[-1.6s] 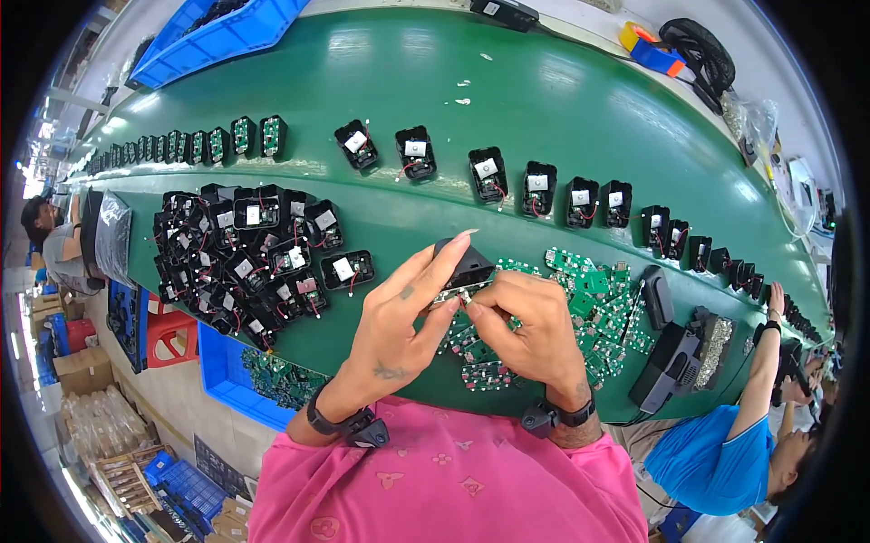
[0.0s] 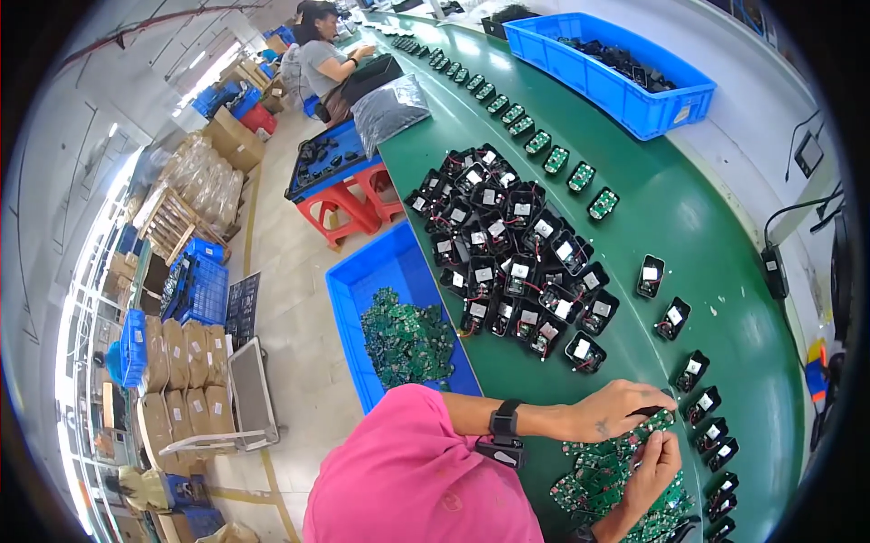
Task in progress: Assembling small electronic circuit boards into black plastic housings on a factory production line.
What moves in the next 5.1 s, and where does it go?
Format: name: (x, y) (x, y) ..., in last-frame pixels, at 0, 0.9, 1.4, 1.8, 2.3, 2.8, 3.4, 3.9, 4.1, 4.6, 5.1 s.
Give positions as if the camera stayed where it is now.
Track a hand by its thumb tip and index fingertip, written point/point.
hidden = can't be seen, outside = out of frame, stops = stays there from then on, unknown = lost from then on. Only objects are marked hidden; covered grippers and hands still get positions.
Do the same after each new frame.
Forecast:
black plastic housing: (650, 415) (647, 411) (651, 412) (645, 414) (642, 418) (650, 416) (660, 423) (662, 419) (666, 429) (647, 405) (656, 410)
small green circuit board: (654, 425) (644, 422) (642, 421) (641, 417) (640, 420) (652, 419) (659, 425) (659, 421) (663, 430) (647, 405) (656, 410)
left hand: (639, 423)/(674, 404) (635, 415)/(655, 392) (628, 413)/(664, 393) (638, 414)/(657, 393) (620, 416)/(658, 396) (633, 414)/(669, 392) (662, 415)/(673, 403) (662, 412)/(675, 400) (664, 424)/(679, 411) (653, 392)/(653, 385) (658, 401)/(666, 387)
right hand: (659, 434)/(647, 449) (643, 433)/(634, 451) (641, 430)/(625, 447) (640, 427)/(630, 446) (641, 429)/(623, 453) (650, 428)/(635, 445) (667, 429)/(686, 408) (671, 425)/(683, 402) (670, 430)/(682, 410) (660, 411)/(665, 392) (658, 416)/(676, 389)

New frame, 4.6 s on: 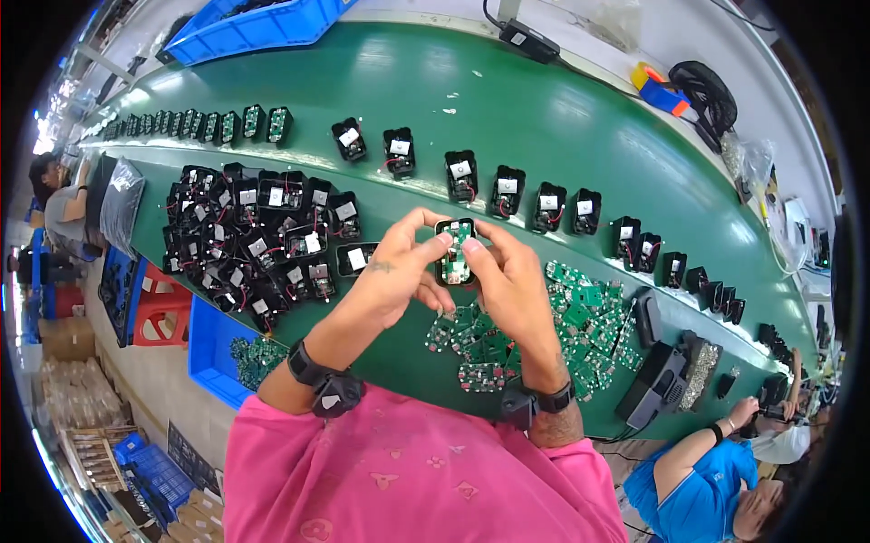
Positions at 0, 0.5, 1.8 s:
black plastic housing: (455, 250) (461, 248) (307, 131)
small green circuit board: (455, 250) (461, 248) (306, 130)
left hand: (446, 236)/(446, 229) (450, 241)/(451, 221) (300, 126)/(303, 115)
right hand: (472, 244)/(467, 223) (469, 251)/(467, 212) (411, 255)/(413, 229)

